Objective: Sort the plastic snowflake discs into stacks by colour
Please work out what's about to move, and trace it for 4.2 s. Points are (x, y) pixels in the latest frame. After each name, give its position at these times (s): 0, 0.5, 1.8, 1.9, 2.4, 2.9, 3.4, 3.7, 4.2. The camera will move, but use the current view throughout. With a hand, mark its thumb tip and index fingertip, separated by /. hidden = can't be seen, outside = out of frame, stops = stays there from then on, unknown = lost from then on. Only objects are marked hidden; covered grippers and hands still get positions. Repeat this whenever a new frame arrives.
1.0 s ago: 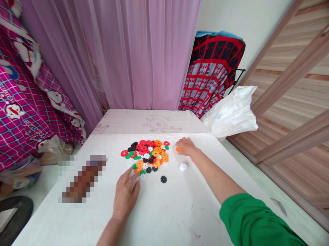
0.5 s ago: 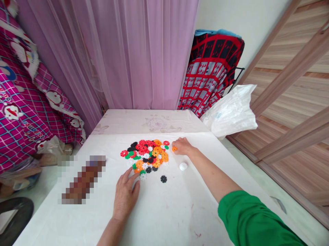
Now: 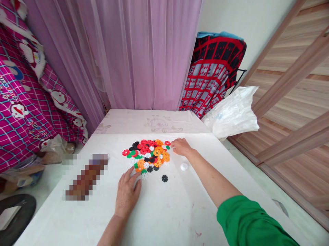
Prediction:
white snowflake disc: hidden hidden hidden hidden (164, 146) (165, 146) (184, 147) (192, 163) (191, 165)
right hand: (175, 148)/(171, 148) (170, 149)/(167, 146) (172, 143)/(170, 145) (170, 146)/(167, 146) (168, 149)/(166, 148) (170, 151)/(168, 149) (186, 151)/(184, 146) (195, 166)/(191, 163) (194, 167)/(190, 164)

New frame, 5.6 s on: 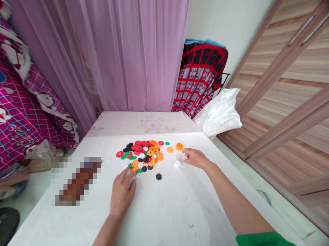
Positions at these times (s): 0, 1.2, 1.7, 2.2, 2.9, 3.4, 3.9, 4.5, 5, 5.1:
orange snowflake disc: hidden hidden (163, 150) (169, 149) (170, 149) (170, 150) hidden hidden hidden hidden
orange snowflake disc: hidden hidden hidden hidden hidden (151, 152) (170, 148) stops
left hand: (133, 179)/(135, 174) (133, 179)/(136, 174) (133, 180)/(135, 174) (133, 180)/(135, 174) (133, 180)/(135, 174) (133, 180)/(135, 174) (133, 180)/(136, 174) (133, 179)/(136, 174) (138, 179)/(137, 167) (140, 178)/(140, 165)
right hand: (187, 160)/(182, 154) (161, 154)/(162, 153) (164, 152)/(163, 147) (172, 150)/(168, 146) (158, 151)/(157, 151) (151, 156)/(150, 150) (172, 150)/(171, 143) (166, 153)/(162, 154) (145, 172)/(141, 168) (145, 175)/(139, 173)

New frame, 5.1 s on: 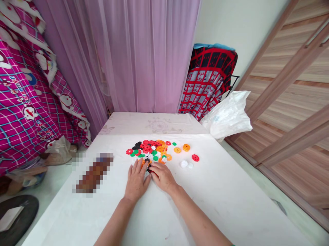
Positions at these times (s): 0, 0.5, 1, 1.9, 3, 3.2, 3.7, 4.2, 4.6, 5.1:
black snowflake disc: (158, 165) (158, 165) (158, 165) (158, 165) (158, 165) (158, 165) (158, 165) (150, 170) (150, 172) (168, 171)
black snowflake disc: hidden (138, 174) (136, 173) (129, 171) stops
left hand: (148, 174)/(148, 162) (136, 176)/(139, 172) (132, 178)/(135, 173) (155, 182)/(159, 174) (140, 174)/(137, 161) (133, 167)/(129, 158) (122, 166)/(125, 159) (123, 166)/(126, 160) stops
right hand: (153, 172)/(147, 169) (170, 175)/(168, 172) (168, 173)/(168, 171) (170, 175)/(168, 170) (171, 172)/(171, 170) (170, 173)/(170, 171) (152, 173)/(148, 170) (150, 172)/(150, 167) (150, 173)/(150, 170) (171, 171)/(173, 170)

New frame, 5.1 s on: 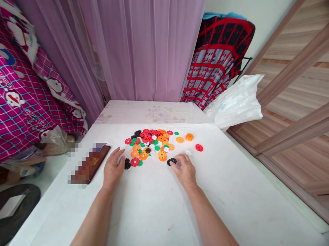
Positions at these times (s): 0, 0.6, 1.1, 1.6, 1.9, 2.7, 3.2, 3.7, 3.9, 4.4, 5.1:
black snowflake disc: (173, 161) (170, 163) (171, 163) (172, 164) (182, 167) (206, 155) (206, 157) (206, 157) (206, 157) (206, 157) hidden
black snowflake disc: (170, 162) (170, 163) (171, 163) (172, 163) (182, 167) (206, 155) (206, 157) (206, 157) (206, 157) (206, 157) hidden
black snowflake disc: (148, 150) (148, 150) (148, 150) (148, 150) (148, 150) hidden hidden (148, 150) (148, 152) (150, 156) (206, 155)
right hand: (172, 162)/(175, 160) (172, 166)/(172, 163) (172, 165)/(172, 163) (174, 166)/(174, 165) (184, 169)/(184, 167) (206, 157)/(207, 158) (209, 158)/(207, 155) (148, 151)/(148, 150) (147, 152)/(147, 151) (151, 158)/(150, 154) (207, 155)/(210, 153)

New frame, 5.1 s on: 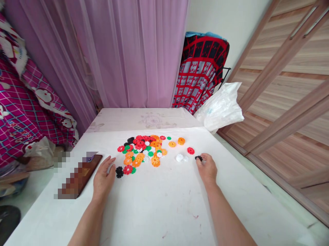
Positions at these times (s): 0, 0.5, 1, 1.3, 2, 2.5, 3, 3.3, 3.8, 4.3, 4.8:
black snowflake disc: (119, 170) (119, 170) (119, 170) (119, 170) (178, 155) (197, 157) (197, 157) (198, 159) (198, 159) (198, 159) hidden
black snowflake disc: (119, 175) (119, 175) (119, 175) (119, 175) (119, 175) (119, 175) (119, 175) (119, 175) (118, 176) (117, 174) (199, 155)
left hand: (113, 165)/(115, 159) (113, 165)/(114, 159) (106, 166)/(111, 159) (106, 165)/(111, 158) (112, 165)/(114, 159) (109, 172)/(112, 166) (109, 172)/(112, 166) (103, 174)/(108, 165) (102, 173)/(107, 165) (104, 173)/(107, 165) (106, 172)/(108, 165)
right hand: (199, 158)/(201, 155) (199, 158)/(200, 154) (132, 170)/(129, 169) (117, 173)/(118, 172) (178, 157)/(180, 149) (197, 157)/(199, 151) (198, 157)/(199, 152) (180, 164)/(176, 162) (116, 180)/(116, 178) (115, 177)/(115, 171) (197, 156)/(199, 152)

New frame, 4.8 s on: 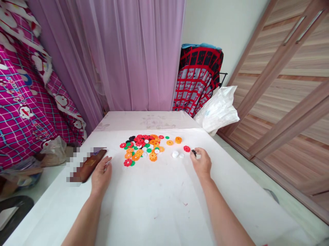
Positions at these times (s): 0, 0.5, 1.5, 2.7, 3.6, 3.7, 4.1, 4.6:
stack of white discs: (175, 154) (175, 154) (175, 154) (176, 153) (196, 148) stops
right hand: (192, 153)/(194, 150) (193, 154)/(194, 151) (193, 155)/(193, 152) (176, 155)/(176, 146) (195, 151)/(197, 143) (195, 150)/(197, 143) (193, 150)/(194, 144) (193, 149)/(195, 147)

